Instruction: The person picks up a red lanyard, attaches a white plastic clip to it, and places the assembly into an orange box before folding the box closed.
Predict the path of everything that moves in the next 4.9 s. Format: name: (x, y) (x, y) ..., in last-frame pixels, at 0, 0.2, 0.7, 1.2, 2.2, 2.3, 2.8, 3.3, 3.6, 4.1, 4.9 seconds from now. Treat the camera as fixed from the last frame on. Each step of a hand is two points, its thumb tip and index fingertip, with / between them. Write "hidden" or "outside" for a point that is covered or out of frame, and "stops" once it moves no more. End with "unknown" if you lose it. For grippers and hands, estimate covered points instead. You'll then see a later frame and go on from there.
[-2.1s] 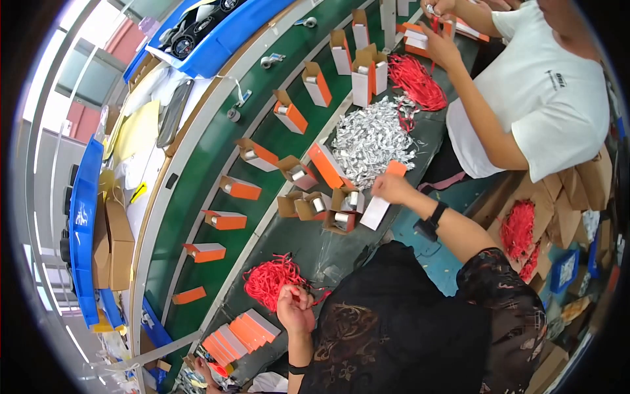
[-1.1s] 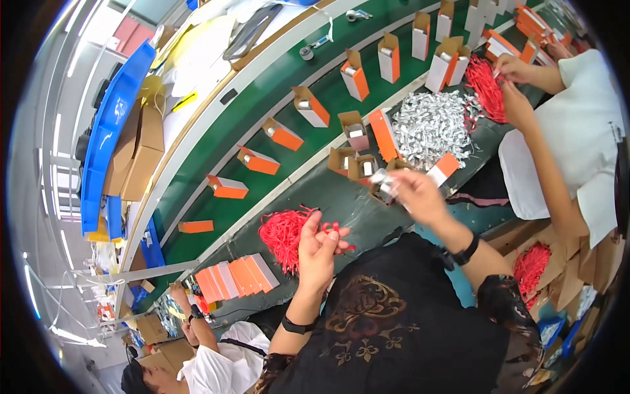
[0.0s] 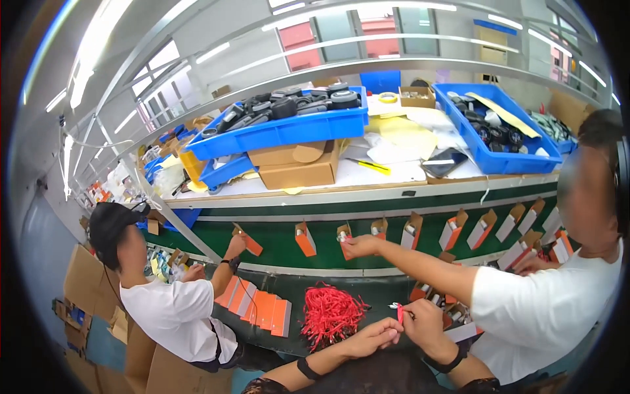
red lanyard: (400, 314) (394, 320) (381, 320) (376, 319) (412, 310) (412, 316) (378, 278) (368, 294) hidden hidden hidden
white plastic clip: (396, 306) (390, 317) (375, 318) (388, 314) (410, 305) (410, 312) (377, 272) hidden hidden hidden hidden
orange and white box: (379, 230) (379, 230) (379, 230) (379, 230) (379, 230) (367, 240) (375, 270) (368, 294) (381, 305) (372, 319) (365, 322)
left hand: (394, 332)/(397, 334) (380, 323)/(386, 327) (373, 329)/(376, 329) (371, 328)/(370, 322) (370, 264)/(352, 246) (368, 252)/(351, 235) (381, 275)/(366, 262) (375, 307)/(357, 292) (388, 317)/(371, 302) (384, 326)/(363, 308) (378, 329)/(363, 307)
right hand: (400, 312)/(405, 310) (399, 316)/(398, 317) (388, 314)/(387, 317) (378, 321)/(380, 314) (413, 311)/(413, 309) (413, 318)/(413, 315) (383, 281)/(386, 275) (384, 311)/(388, 295) (376, 326)/(382, 306) (375, 334)/(381, 318) (381, 327)/(377, 313)

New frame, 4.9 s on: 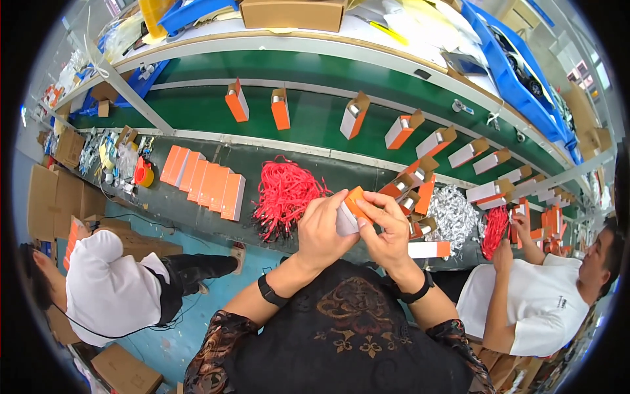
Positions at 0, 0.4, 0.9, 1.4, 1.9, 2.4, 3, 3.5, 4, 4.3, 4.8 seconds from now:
orange and white box: (352, 212) (331, 214) (218, 195) (228, 188) stops
red lanyard: hidden hidden hidden (274, 185) (276, 170) (316, 188) (347, 227) (359, 235) (367, 241) (367, 228) (383, 213)
left hand: (355, 223)/(345, 192) (339, 226)/(325, 195) (221, 176)/(221, 172) (275, 184)/(270, 180) (271, 162)/(273, 164) (317, 188)/(317, 168) (317, 215)/(324, 199) (392, 262)/(394, 253) (359, 234)/(354, 245) (356, 223)/(354, 236) (372, 207)/(370, 221)
right hand: (361, 222)/(360, 202) (332, 234)/(332, 208) (375, 250)/(379, 235) (382, 280)/(387, 272) (383, 273)/(387, 264) (342, 258)/(363, 201) (369, 247)/(366, 250) (394, 265)/(402, 263) (431, 236)/(431, 235) (419, 229)/(417, 227) (450, 231)/(450, 228)

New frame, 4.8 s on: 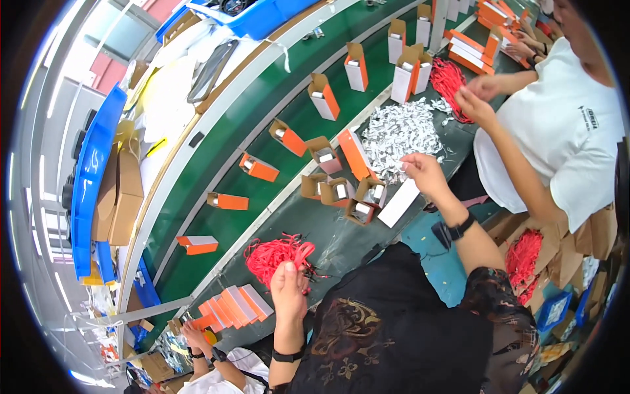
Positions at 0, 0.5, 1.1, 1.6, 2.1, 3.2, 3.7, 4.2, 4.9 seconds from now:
red lanyard: (303, 253) (321, 239) (332, 283) (309, 284) (279, 259) (270, 236) hidden hidden hidden
white plastic clip: (404, 164) (312, 240) (335, 291) (307, 289) (269, 258) (262, 226) hidden hidden hidden
orange and white box: (287, 138) (287, 138) (287, 138) (287, 138) (287, 138) (259, 211) (262, 267) (279, 255) (286, 276)
left hand: (288, 262)/(300, 269) (307, 250)/(320, 256) (319, 280)/(324, 279) (308, 282)/(304, 280) (286, 268)/(276, 269) (264, 215)/(239, 213) (273, 264)/(247, 265) (286, 272)/(246, 273) (295, 288)/(258, 285)
right hand: (401, 169)/(399, 164) (325, 247)/(317, 242) (341, 276)/(336, 277) (318, 283)/(311, 278) (290, 265)/(275, 254) (272, 235)/(267, 229) (274, 267)/(257, 259) (286, 273)/(274, 238) (287, 311)/(264, 285)

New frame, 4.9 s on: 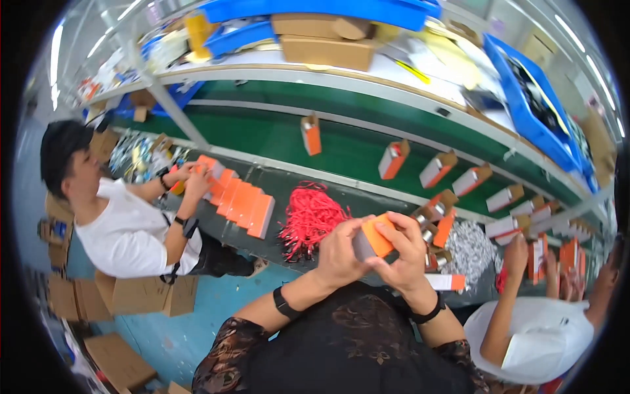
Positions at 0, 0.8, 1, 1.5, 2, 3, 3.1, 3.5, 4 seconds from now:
orange and white box: (374, 237) (385, 235) (384, 235) (374, 257) (373, 258) (362, 259) (360, 260) (353, 267) (346, 256)
left hand: (384, 252)/(368, 221) (382, 245)/(380, 217) (382, 245)/(378, 218) (380, 263)/(384, 223) (373, 248)/(377, 227) (361, 245)/(364, 227) (361, 245)/(365, 227) (356, 248)/(363, 228) (351, 254)/(347, 219)
right hand: (366, 259)/(382, 228) (389, 246)/(390, 228) (385, 248)/(385, 231) (394, 250)/(395, 232) (388, 244)/(388, 228) (377, 242)/(375, 229) (376, 242)/(374, 229) (363, 248)/(364, 236) (360, 256)/(366, 227)

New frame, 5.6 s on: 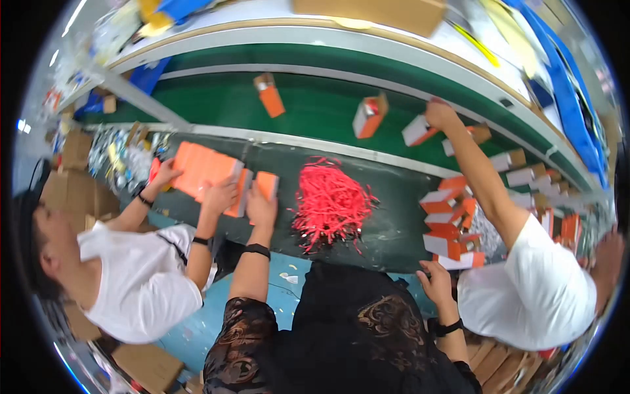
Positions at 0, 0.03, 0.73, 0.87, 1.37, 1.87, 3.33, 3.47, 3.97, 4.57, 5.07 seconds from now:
red lanyard: hidden hidden (310, 187) (305, 188) (322, 183) (458, 241) (412, 245) (410, 246) (405, 274) (439, 244) (401, 246)
white plastic clip: hidden hidden hidden hidden hidden hidden hidden hidden (485, 225) (451, 231) (407, 252)
left hand: (272, 199)/(252, 181) (271, 197)/(252, 179) (318, 191)/(308, 191) (313, 189)/(308, 189) (300, 170)/(299, 169) (437, 273)/(451, 241) (415, 247)/(410, 245) (415, 257)/(403, 257) (403, 269)/(404, 256) (436, 248)/(427, 251) (405, 234)/(399, 239)
right hand: (417, 271)/(420, 260) (418, 275)/(422, 265) (421, 298)/(424, 291) (424, 297)/(426, 291) (422, 282)/(424, 275) (424, 264)/(436, 235) (469, 234)/(468, 228) (470, 223)/(468, 218) (490, 222)/(488, 219) (460, 238)/(459, 227) (402, 257)/(404, 252)

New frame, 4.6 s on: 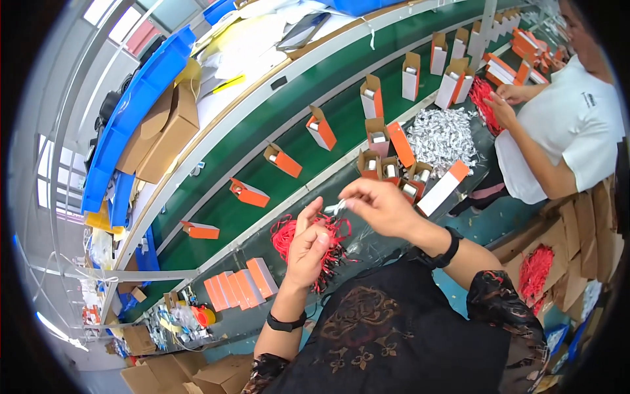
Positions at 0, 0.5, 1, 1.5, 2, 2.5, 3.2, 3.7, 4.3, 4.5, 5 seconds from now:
red lanyard: (328, 227) (316, 249) (331, 256) (332, 257) (319, 257) (322, 245) (309, 229) (324, 198) hidden hidden hidden
white plastic clip: (336, 207) (322, 249) (319, 245) (325, 264) (314, 266) (309, 249) (303, 230) (318, 199) hidden hidden hidden
left hand: (320, 233)/(328, 238) (307, 240)/(316, 244) (320, 250)/(342, 251) (325, 258)/(326, 259) (314, 248)/(316, 245) (318, 245)/(316, 244) (314, 234)/(317, 225) (330, 227)/(307, 210) (331, 249)/(320, 236) (328, 257)/(316, 246) (313, 259)/(308, 254)
right hand: (349, 203)/(342, 197) (320, 256)/(321, 251) (326, 244)/(330, 244) (334, 259)/(332, 257) (322, 259)/(319, 256) (330, 243)/(327, 240) (321, 230)/(304, 222) (328, 198)/(327, 192) (353, 110)/(355, 111) (351, 114)/(352, 114) (345, 118)/(342, 113)

